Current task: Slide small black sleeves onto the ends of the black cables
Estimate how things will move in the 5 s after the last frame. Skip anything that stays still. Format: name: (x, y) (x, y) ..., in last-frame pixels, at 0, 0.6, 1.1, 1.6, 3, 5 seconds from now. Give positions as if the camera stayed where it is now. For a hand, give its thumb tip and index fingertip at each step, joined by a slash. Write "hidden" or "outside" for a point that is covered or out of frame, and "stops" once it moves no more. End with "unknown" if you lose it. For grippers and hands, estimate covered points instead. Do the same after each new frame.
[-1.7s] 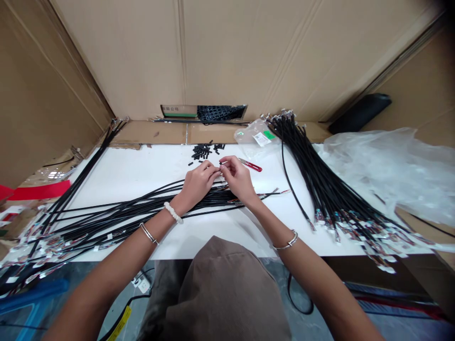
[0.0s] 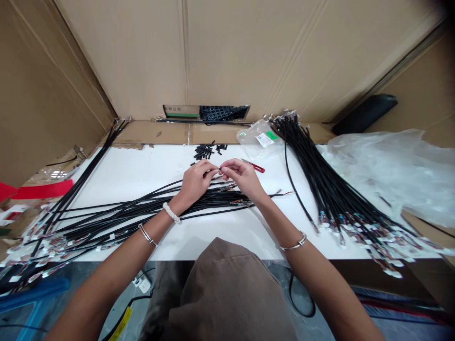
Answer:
small black sleeve: (220, 170) (218, 173) (218, 170) (215, 173) (210, 177) hidden
small black sleeve: hidden hidden hidden hidden (217, 151) (234, 152)
left hand: (217, 170)/(219, 172) (219, 176)/(219, 161) (209, 175)/(207, 182) (211, 176)/(209, 181) (205, 190)/(206, 182) unknown
right hand: (221, 169)/(222, 168) (218, 172)/(219, 172) (221, 168)/(223, 170) (218, 172)/(218, 175) (217, 154)/(216, 158) (232, 148)/(233, 147)

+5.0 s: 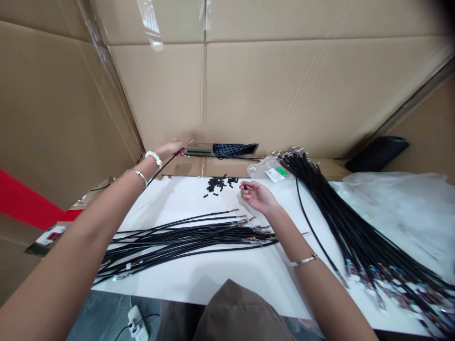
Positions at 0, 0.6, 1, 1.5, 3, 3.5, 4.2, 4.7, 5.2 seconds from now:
black cable: hidden (159, 215) (158, 215) (153, 216) (152, 223) (149, 225) (148, 228) (150, 224) (148, 223)
small black sleeve: (246, 188) (242, 187) (235, 190) (231, 195) (229, 197) (228, 195) stops
right hand: (244, 184)/(245, 183) (242, 180)/(241, 192) (232, 186)/(235, 201) (228, 190)/(233, 201) (229, 191)/(229, 200) (227, 194)/(227, 192) stops

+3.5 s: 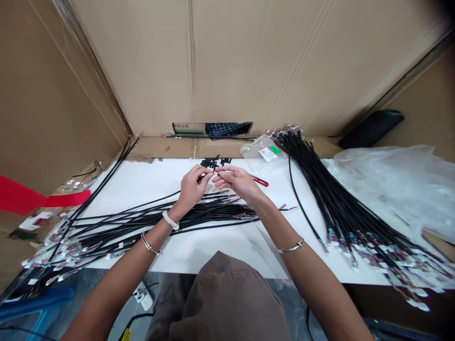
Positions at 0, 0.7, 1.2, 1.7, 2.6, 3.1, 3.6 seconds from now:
small black sleeve: (218, 174) (215, 172) (215, 172) (214, 172) (215, 174) (214, 179) (213, 183)
left hand: (211, 173)/(213, 176) (210, 171)/(212, 173) (211, 173)/(214, 175) (211, 174)/(213, 177) (211, 177)/(212, 179) (217, 186)/(217, 177) (210, 184)/(207, 196)
right hand: (217, 173)/(217, 172) (217, 172)/(217, 170) (218, 170)/(218, 169) (217, 172)/(218, 171) (216, 174)/(216, 173) (214, 181)/(215, 181) (214, 180)/(216, 181)

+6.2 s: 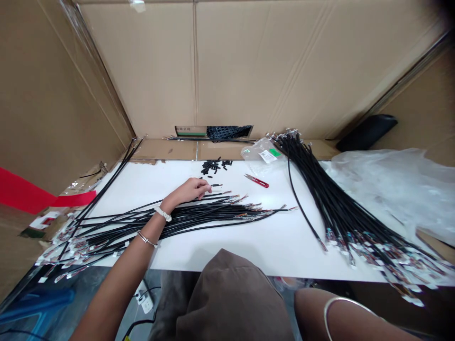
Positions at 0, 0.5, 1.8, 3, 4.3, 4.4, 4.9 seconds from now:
black cable: (139, 207) (139, 208) (145, 209) (149, 209) stops
small black sleeve: (215, 185) (216, 183) (214, 179) (219, 175) stops
red thread snips: (257, 181) (257, 181) (248, 175) (233, 171) (228, 183) stops
left hand: (212, 186)/(211, 195) (212, 186)/(212, 191) (211, 181)/(212, 187) (214, 181)/(215, 184) stops

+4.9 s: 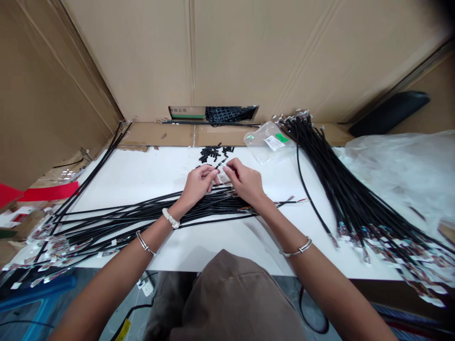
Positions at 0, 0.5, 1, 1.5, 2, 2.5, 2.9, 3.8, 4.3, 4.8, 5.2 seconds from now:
red thread snips: (230, 170) (229, 171) (230, 172) (231, 170) (231, 170) (233, 168) (232, 170) (239, 161) (240, 165) (236, 172) (235, 170)
right hand: (224, 168)/(225, 170) (223, 169)/(226, 171) (224, 168)/(226, 170) (224, 169)/(227, 171) (224, 169)/(226, 171) (226, 167)/(226, 170) (224, 169)/(225, 170) (235, 162)/(234, 163) (232, 166)/(233, 164) (226, 171)/(225, 170) (226, 170)/(225, 170)

